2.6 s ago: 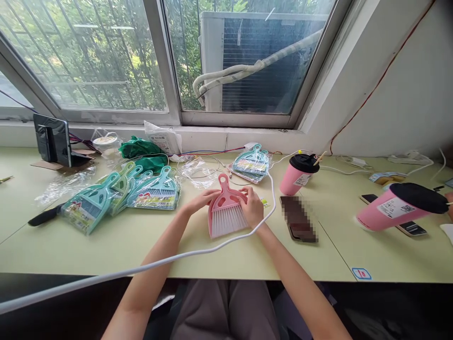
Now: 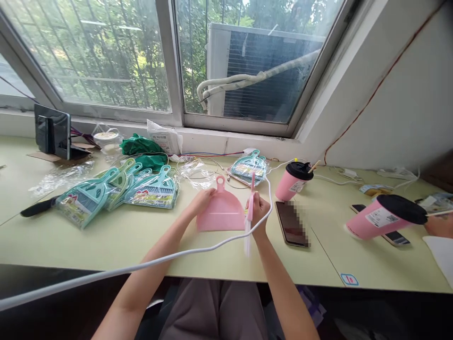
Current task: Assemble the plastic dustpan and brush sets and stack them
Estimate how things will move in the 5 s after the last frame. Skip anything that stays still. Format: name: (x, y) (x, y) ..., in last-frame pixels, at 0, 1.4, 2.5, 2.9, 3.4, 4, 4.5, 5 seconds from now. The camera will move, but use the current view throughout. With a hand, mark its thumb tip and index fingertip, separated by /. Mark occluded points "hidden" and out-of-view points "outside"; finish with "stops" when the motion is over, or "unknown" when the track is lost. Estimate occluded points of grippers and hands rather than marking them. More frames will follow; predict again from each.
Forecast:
pink plastic dustpan: hidden (207, 208) (228, 217) (229, 216) (230, 215) (222, 208) (210, 198) (224, 209)
pink brush with white bristles: (251, 213) (249, 217) (229, 213) (230, 213) (230, 211) (222, 204) (209, 195) (224, 204)
colorful printed label card: (261, 206) (261, 206) (261, 206) (261, 206) (261, 206) (252, 212) (244, 212) (224, 220)
right hand: (258, 191)/(248, 208) (257, 202)/(255, 204) (237, 199)/(239, 190) (234, 201)/(233, 200) (234, 201)/(233, 200) (248, 199)/(245, 196) (247, 204)/(250, 206) (226, 211)/(229, 206)

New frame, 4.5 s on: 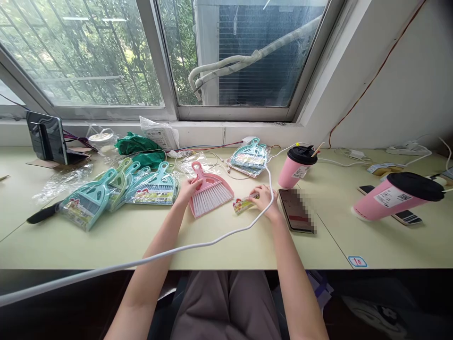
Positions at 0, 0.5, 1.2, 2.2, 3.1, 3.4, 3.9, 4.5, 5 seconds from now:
pink plastic dustpan: (209, 192) (224, 202) (227, 192) (225, 186) (239, 182) (243, 181) stops
pink brush with white bristles: (208, 189) (224, 197) (227, 188) (225, 183) (238, 179) (241, 179) stops
colorful printed label card: (244, 204) (224, 213) (229, 200) (227, 194) (241, 189) (244, 187) stops
clear plastic bag: (191, 165) (191, 165) (191, 165) (191, 165) (197, 169) (207, 173) (206, 188) (204, 191) (188, 161)
left hand: (205, 179)/(201, 185) (225, 188)/(221, 195) (227, 197)/(223, 178) (221, 191)/(216, 174) (202, 184)/(206, 179) (208, 192)/(212, 195) (209, 187)/(207, 180) (186, 184)/(188, 182) (167, 166)/(168, 166)
right hand: (247, 195)/(250, 198) (226, 204)/(228, 199) (238, 190)/(252, 176) (245, 186)/(256, 181) (243, 189)/(246, 185) (246, 189)/(249, 185) stops

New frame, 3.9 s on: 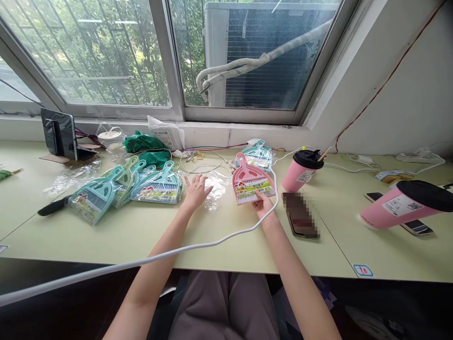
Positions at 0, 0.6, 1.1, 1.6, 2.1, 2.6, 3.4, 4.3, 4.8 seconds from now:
pink plastic dustpan: (251, 182) (250, 183) (249, 183) (239, 188) (252, 176) (265, 172) (245, 184) (231, 199) (236, 189)
pink brush with white bristles: (250, 179) (250, 180) (248, 180) (237, 186) (252, 174) (265, 169) (243, 180) (229, 197) (234, 187)
colorful printed label card: (253, 188) (252, 190) (250, 189) (244, 196) (256, 185) (266, 182) (247, 190) (238, 204) (240, 194)
clear plastic bag: (211, 188) (208, 191) (194, 161) (203, 167) (213, 178) (229, 193) (213, 185) (204, 179) (210, 172)
left hand: (213, 187)/(211, 180) (190, 184)/(192, 182) (174, 165)/(174, 165) (182, 166)/(181, 166) (220, 197)/(216, 194) (218, 195)/(222, 184) (216, 190)/(214, 181) (198, 178)/(199, 180) (208, 177)/(210, 177)
right hand: (255, 190)/(258, 187) (253, 191)/(256, 188) (253, 191)/(255, 188) (246, 193)/(247, 187) (258, 187)/(260, 181) (269, 184)/(271, 178) (252, 189)/(254, 185) (239, 202)/(237, 194) (242, 195)/(243, 190)

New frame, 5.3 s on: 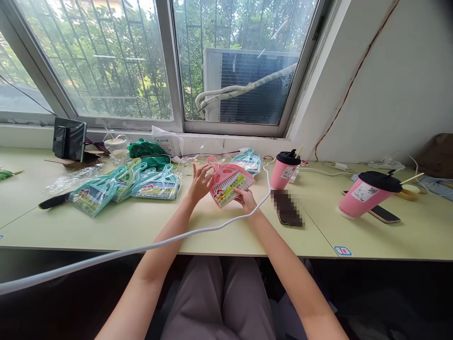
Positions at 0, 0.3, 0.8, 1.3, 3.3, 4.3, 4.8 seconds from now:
pink brush with white bristles: (228, 179) (230, 175) (229, 177) (234, 178) (223, 187) (227, 178) (227, 179)
clear plastic bag: (204, 162) (201, 152) (202, 154) (197, 156) (200, 166) (199, 152) (197, 149)
left hand: (213, 178)/(216, 177) (212, 173)/(200, 161) (199, 170)/(191, 162) (188, 167)/(188, 162) (204, 171)/(195, 164) (213, 176)/(199, 160) (214, 176)/(198, 161)

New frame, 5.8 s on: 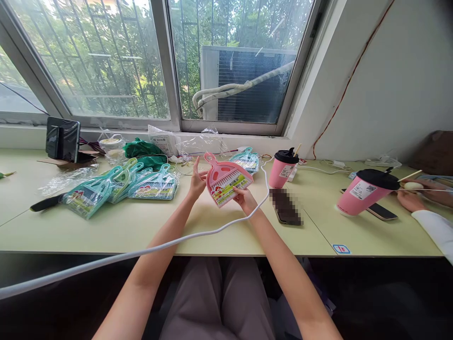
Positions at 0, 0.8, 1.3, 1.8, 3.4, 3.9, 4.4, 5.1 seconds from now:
pink plastic dustpan: (226, 180) (233, 174) (231, 178) (230, 182) (228, 186) stops
pink brush with white bristles: (225, 178) (232, 171) (230, 176) (227, 180) (226, 185) stops
clear plastic bag: (197, 147) (209, 160) (212, 165) (219, 172) (219, 179) (219, 183) stops
left hand: (217, 179)/(198, 157) (210, 200)/(221, 179) (207, 184)/(217, 170) (216, 196)/(224, 175) (203, 176)/(207, 170) (206, 175)/(214, 177) (194, 168)/(214, 172) (191, 165)/(209, 162)
right hand: (231, 187)/(233, 183) (239, 183)/(242, 177) unknown

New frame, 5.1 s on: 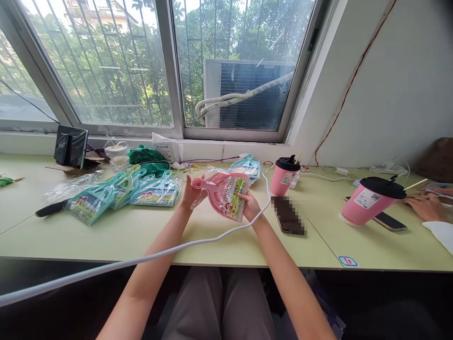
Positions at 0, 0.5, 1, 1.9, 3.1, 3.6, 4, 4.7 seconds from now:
pink plastic dustpan: (226, 194) (221, 198) (237, 185) (249, 187) (237, 188) (236, 186) (237, 187) (235, 184)
pink brush with white bristles: (224, 193) (218, 198) (235, 183) (248, 184) (236, 186) (235, 184) (236, 185) (233, 181)
colorful printed label card: (236, 198) (231, 201) (243, 191) (252, 192) (238, 192) stops
clear plastic bag: (221, 193) (219, 198) (237, 186) (249, 189) (237, 189) stops
left hand: (193, 172)/(211, 169) (202, 174)/(221, 171) (192, 177)/(214, 173) (251, 210)/(251, 211) (236, 197)/(234, 200) (234, 195)/(235, 207) (238, 199)/(238, 210) (218, 183)/(224, 183)
right hand: (238, 193)/(240, 189) (232, 197)/(233, 186) (246, 190)/(250, 180) (258, 190)/(256, 187) unknown

